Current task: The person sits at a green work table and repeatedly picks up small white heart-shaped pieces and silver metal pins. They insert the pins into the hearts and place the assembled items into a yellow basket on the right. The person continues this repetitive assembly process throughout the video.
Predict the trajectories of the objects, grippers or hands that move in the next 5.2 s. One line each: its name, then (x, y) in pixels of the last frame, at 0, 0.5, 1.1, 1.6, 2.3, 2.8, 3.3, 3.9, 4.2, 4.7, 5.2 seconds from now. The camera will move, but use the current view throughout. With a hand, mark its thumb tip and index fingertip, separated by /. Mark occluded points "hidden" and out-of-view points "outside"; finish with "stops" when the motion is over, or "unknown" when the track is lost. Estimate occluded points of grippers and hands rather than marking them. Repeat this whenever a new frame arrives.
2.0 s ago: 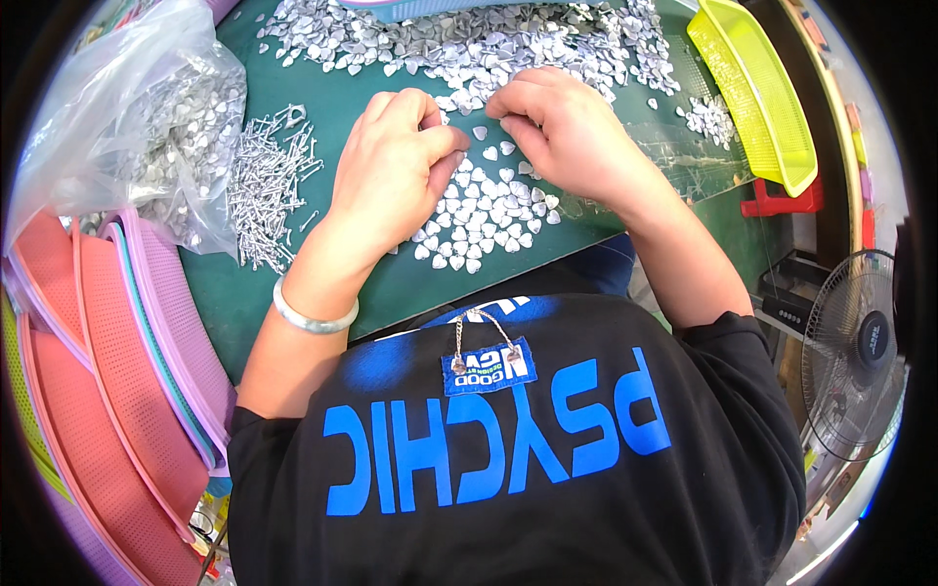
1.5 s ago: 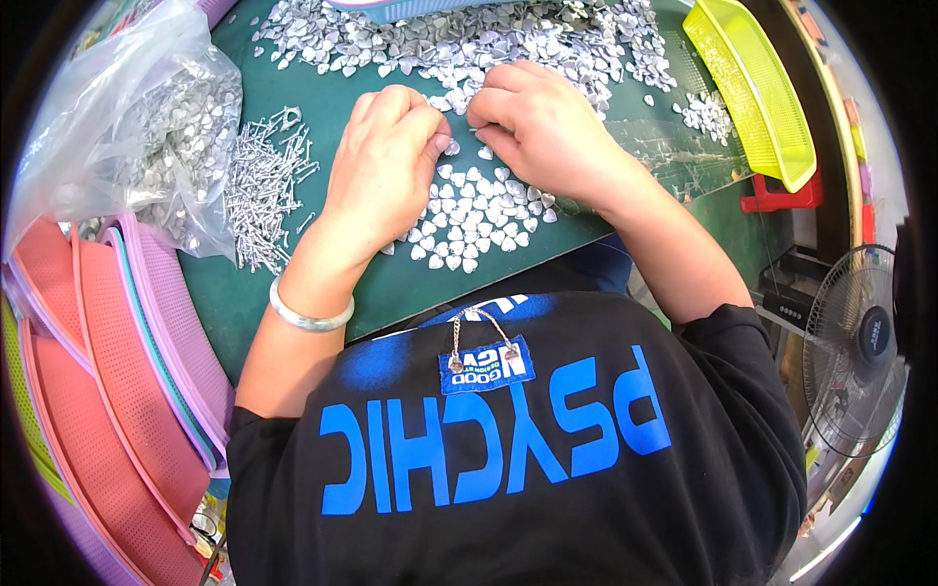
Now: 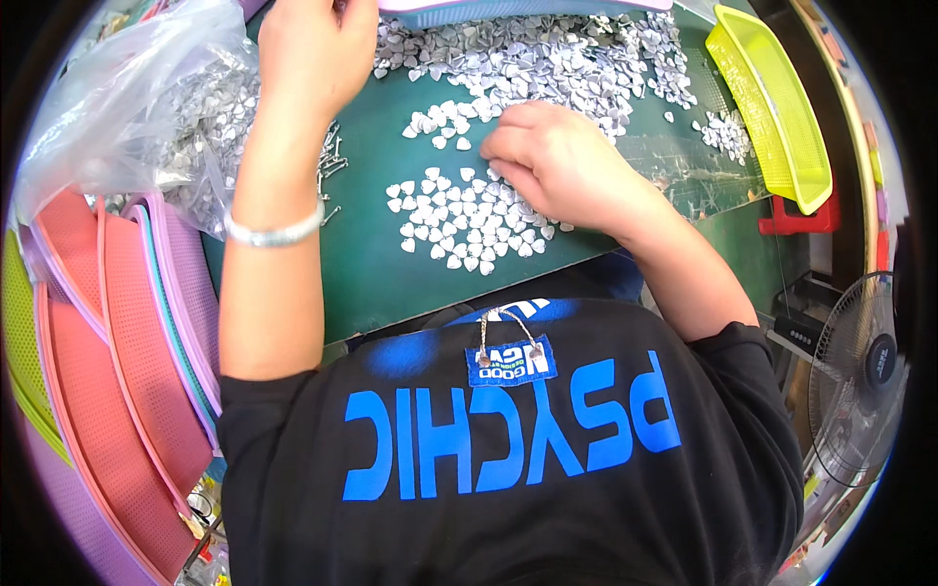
small white heart piece: (463, 144) (443, 140) (445, 155) hidden hidden hidden hidden hidden hidden hidden hidden
left hand: outside (416, 151)/(436, 137) (416, 161)/(434, 150) (416, 157)/(437, 139) (425, 166)/(457, 154) (430, 159)/(453, 149) (418, 150)/(441, 138) (419, 160)/(460, 145) (429, 160)/(467, 150) (463, 146)/(476, 132) (450, 145)/(465, 133)
right hand: (498, 166)/(500, 162) (488, 152)/(492, 152) (486, 130)/(482, 133) (494, 140)/(484, 138) (480, 124)/(475, 118) (489, 139)/(491, 131) (500, 132)/(501, 133) (515, 144)/(500, 135) (507, 137)/(503, 131) (496, 126)/(497, 126) (498, 129)/(493, 121)

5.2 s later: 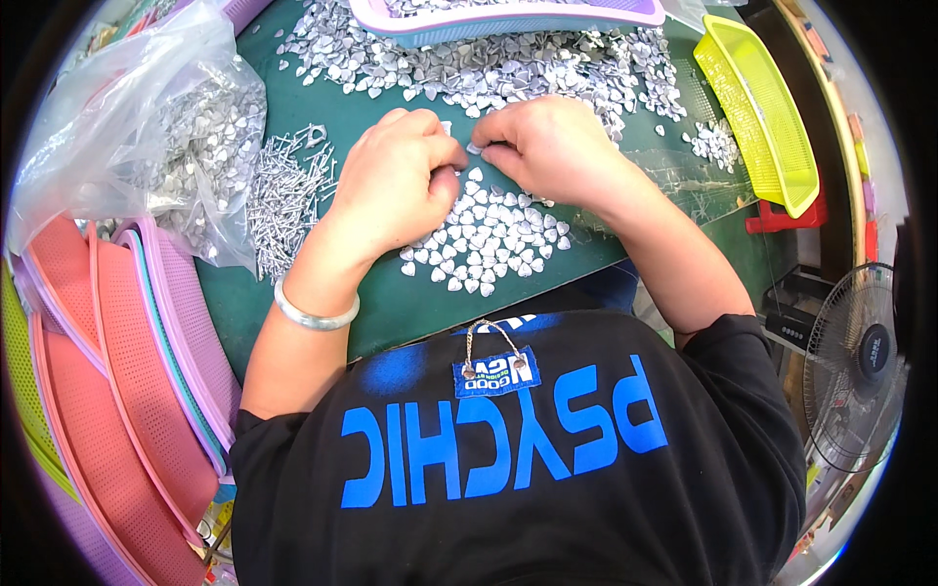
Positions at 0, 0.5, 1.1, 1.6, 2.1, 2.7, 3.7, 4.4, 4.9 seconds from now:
left hand: (444, 167)/(459, 154) (465, 159)/(468, 147) (453, 164)/(459, 155) (420, 142)/(438, 132) (414, 149)/(422, 135) (443, 149)/(443, 138) (395, 138)/(414, 133) (379, 145)/(391, 129) (392, 162)/(394, 149)
right hand: (492, 149)/(486, 141) (503, 157)/(507, 160) (504, 140)/(499, 140) (508, 144)/(498, 145) (483, 134)/(473, 130) (472, 133)/(474, 136) (452, 122)/(438, 126) (444, 135)/(444, 133) (462, 136)/(461, 137)

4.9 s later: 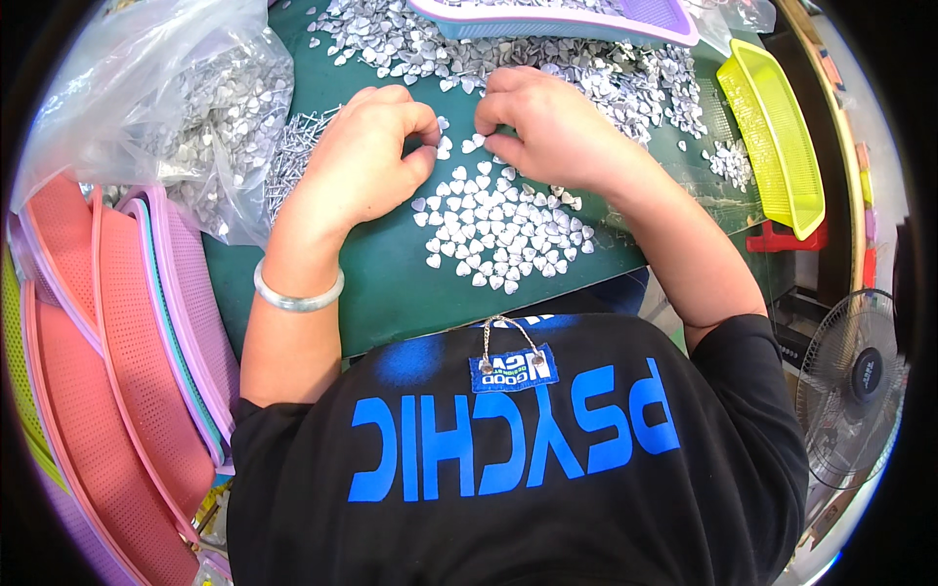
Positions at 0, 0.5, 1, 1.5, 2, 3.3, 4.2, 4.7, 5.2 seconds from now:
left hand: (422, 151)/(425, 138) (418, 165)/(417, 158) (412, 170)/(417, 151) (393, 154)/(395, 135) (428, 150)/(414, 137) (393, 137)/(405, 129) (398, 150)/(425, 145) (397, 156)/(425, 155) (415, 150)/(459, 140)
right hand: (494, 132)/(493, 133) (498, 137)/(502, 139) (455, 142)/(455, 138) (448, 165)/(444, 164) outside (483, 116)/(458, 111) (548, 144)/(508, 132) (533, 172)/(492, 154) (597, 179)/(561, 154)

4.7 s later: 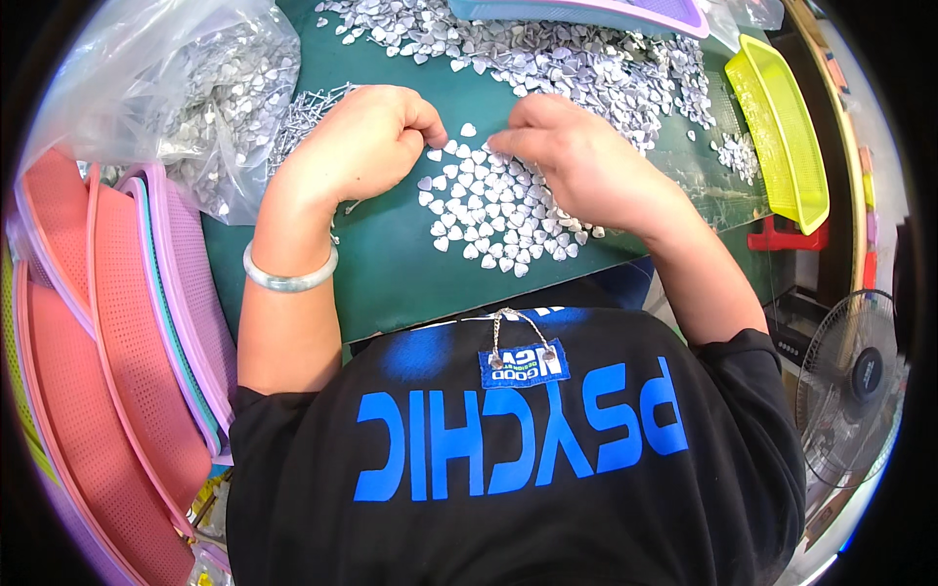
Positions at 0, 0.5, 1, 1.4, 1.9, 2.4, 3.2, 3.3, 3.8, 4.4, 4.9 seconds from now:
left hand: (405, 136)/(433, 135) (423, 130)/(468, 121) (427, 133)/(469, 127) (430, 125)/(466, 118) (426, 126)/(465, 116) (425, 129)/(466, 121) (456, 182)/(476, 128) (455, 183)/(477, 128) (455, 179)/(480, 155) (472, 186)/(479, 175) (498, 221)/(505, 205)
right hand: (543, 155)/(502, 136) (608, 163)/(573, 137) (562, 193)/(535, 169) (493, 187)/(482, 185) (496, 183)/(479, 180) (583, 14)/outside (534, 179)/(499, 172) (542, 173)/(507, 165) (573, 186)/(545, 179) (573, 203)/(548, 194) (583, 200)/(560, 194)

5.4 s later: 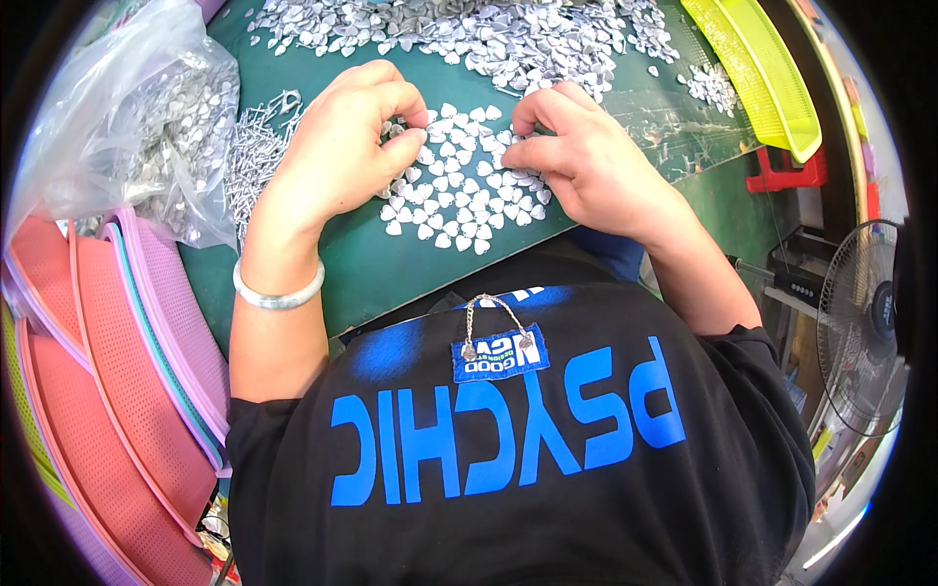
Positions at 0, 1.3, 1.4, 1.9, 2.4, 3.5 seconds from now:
left hand: (411, 135)/(411, 120) (387, 123)/(393, 119) (387, 122)/(392, 118) stops
right hand: (539, 166)/(512, 161) (486, 197)/(440, 191) (483, 197)/(439, 188) (472, 185)/(440, 173) (464, 172)/(435, 167) (574, 190)/(550, 175)

